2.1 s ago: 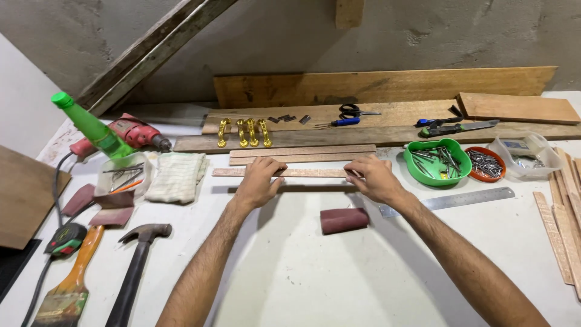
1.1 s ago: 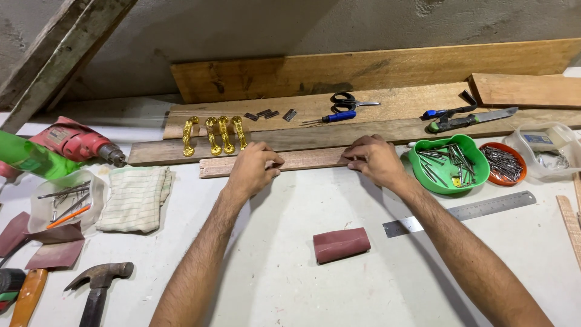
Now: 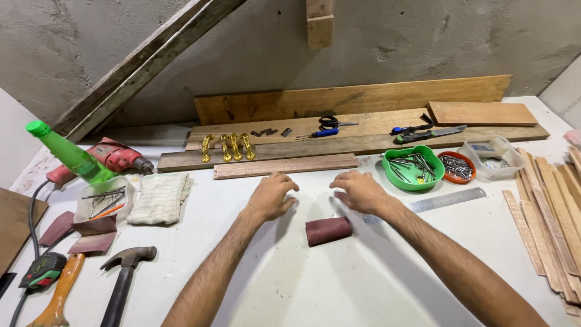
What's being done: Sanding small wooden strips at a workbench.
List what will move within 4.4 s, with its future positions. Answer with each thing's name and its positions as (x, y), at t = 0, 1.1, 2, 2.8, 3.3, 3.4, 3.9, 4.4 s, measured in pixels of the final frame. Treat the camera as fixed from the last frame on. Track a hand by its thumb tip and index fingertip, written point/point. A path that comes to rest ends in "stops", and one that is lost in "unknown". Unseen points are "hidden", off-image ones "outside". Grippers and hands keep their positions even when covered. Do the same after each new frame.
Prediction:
left hand: (295, 201)/(295, 191) (383, 242)/(386, 234) outside outside outside outside (580, 269)/(570, 252) outside
right hand: (336, 198)/(333, 189) (438, 235)/(435, 221) outside outside outside outside outside outside

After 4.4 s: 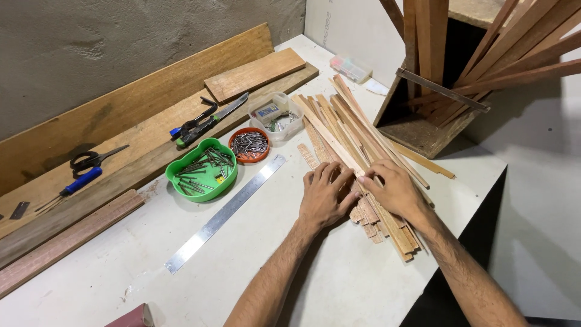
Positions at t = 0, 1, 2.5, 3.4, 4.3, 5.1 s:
thin speckled wooden strip: hidden hidden hidden hidden (352, 124) (97, 304)
long pale wooden strip: (338, 149) (376, 133) (376, 137) (376, 140) (400, 167) hidden
left hand: (359, 194)/(351, 171) (366, 199)/(355, 181) (369, 200)/(356, 179) (367, 200)/(354, 178) (355, 193)/(344, 179) (169, 301)/(150, 276)
right hand: (363, 180)/(369, 177) (386, 175)/(392, 163) (384, 187)/(384, 164) (396, 178)/(403, 163) (356, 178)/(355, 172) (206, 270)/(206, 257)

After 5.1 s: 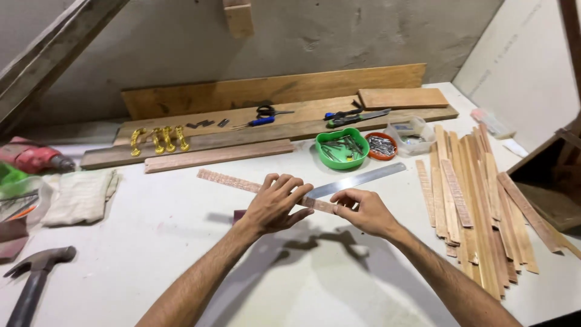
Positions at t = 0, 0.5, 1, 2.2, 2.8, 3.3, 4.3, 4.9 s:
thin speckled wooden strip: (268, 191) (165, 230) (154, 237) (157, 235) (157, 232) (168, 231) (126, 239) (143, 236)
folded maroon sandpaper: (240, 216) (259, 214) (255, 199) (228, 208) (225, 206) (265, 191) (226, 197) (151, 228)
left hand: (312, 212)/(310, 188) (193, 226)/(184, 221) (177, 234)/(173, 225) (205, 217)/(202, 215) (192, 219)/(194, 216) (192, 220)/(195, 222) (87, 257)/(90, 253) (78, 265)/(71, 257)
right hand: (334, 209)/(334, 202) (257, 232)/(255, 209) (236, 220)/(229, 205) (221, 219)/(211, 217) (217, 217)/(209, 214) (257, 200)/(250, 197) (214, 210)/(205, 205) (127, 249)/(117, 246)

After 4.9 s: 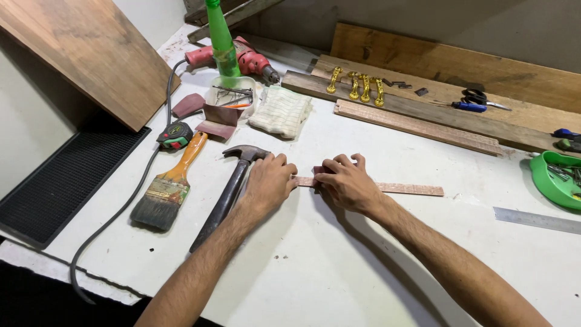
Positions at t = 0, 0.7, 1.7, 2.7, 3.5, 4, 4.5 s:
thin speckled wooden strip: (350, 185) (338, 184) (343, 186) (353, 186) (346, 186) (314, 184) (342, 187)
folded maroon sandpaper: (320, 174) (273, 172) (269, 171) (449, 189) (396, 180) (385, 180) (295, 178)
left hand: (296, 182)/(293, 174) (246, 175)/(258, 169) (255, 181)/(255, 169) (371, 189)/(374, 184) (381, 193)/(382, 186) (266, 185)/(264, 180) (265, 186)/(264, 180)
right hand: (325, 188)/(317, 181) (274, 184)/(269, 178) (269, 187)/(265, 177) (451, 199)/(444, 191) (394, 196)/(388, 185) (391, 196)/(381, 184) (300, 190)/(291, 180)

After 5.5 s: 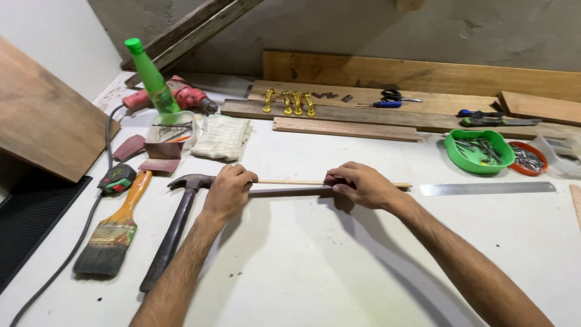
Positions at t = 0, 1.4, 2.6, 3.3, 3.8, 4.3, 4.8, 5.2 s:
thin speckled wooden strip: (318, 183) (359, 188) (356, 187) (360, 187) (359, 195) (351, 193) (353, 188) (359, 187)
folded maroon sandpaper: (332, 181) (362, 187) (286, 165) (330, 169) (450, 206) (418, 201) (390, 188) (335, 173)
left hand: (249, 183)/(254, 180) (335, 185)/(335, 184) (274, 172)/(273, 173) (296, 172)/(296, 162) (396, 201)/(396, 200) (397, 203)/(395, 203) (333, 178)/(336, 174) (284, 166)/(282, 165)
right hand: (335, 189)/(328, 177) (362, 200)/(356, 191) (287, 178)/(283, 169) (332, 180)/(327, 173) (452, 216)/(447, 209) (420, 213)/(414, 206) (396, 198)/(388, 194) (339, 183)/(332, 179)

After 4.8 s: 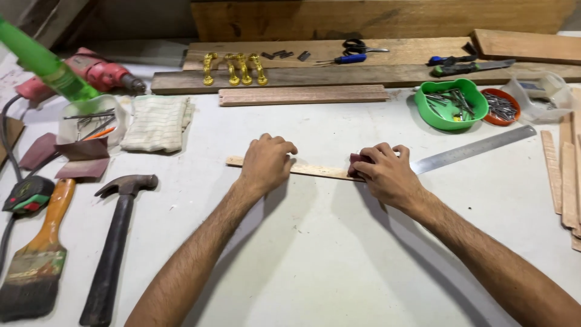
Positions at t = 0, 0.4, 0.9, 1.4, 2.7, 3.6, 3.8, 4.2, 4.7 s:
folded maroon sandpaper: (357, 164) (294, 155) (235, 148) (239, 145) (412, 176) (339, 162) (339, 161) (305, 160) (254, 154)
left hand: (292, 162)/(295, 156) (233, 155)/(230, 153) (214, 150)/(218, 132) (227, 155)/(225, 140) (328, 174)/(331, 169) (317, 172)/(319, 163) (287, 165)/(288, 154) (249, 162)/(247, 158) (210, 156)/(218, 138)
right hand: (365, 175)/(355, 171) (300, 166)/(291, 163) (239, 167)/(234, 154) (241, 158)/(238, 144) (415, 191)/(407, 181) (342, 176)/(334, 169) (342, 174)/(335, 168) (309, 174)/(304, 167) (257, 169)/(251, 160)

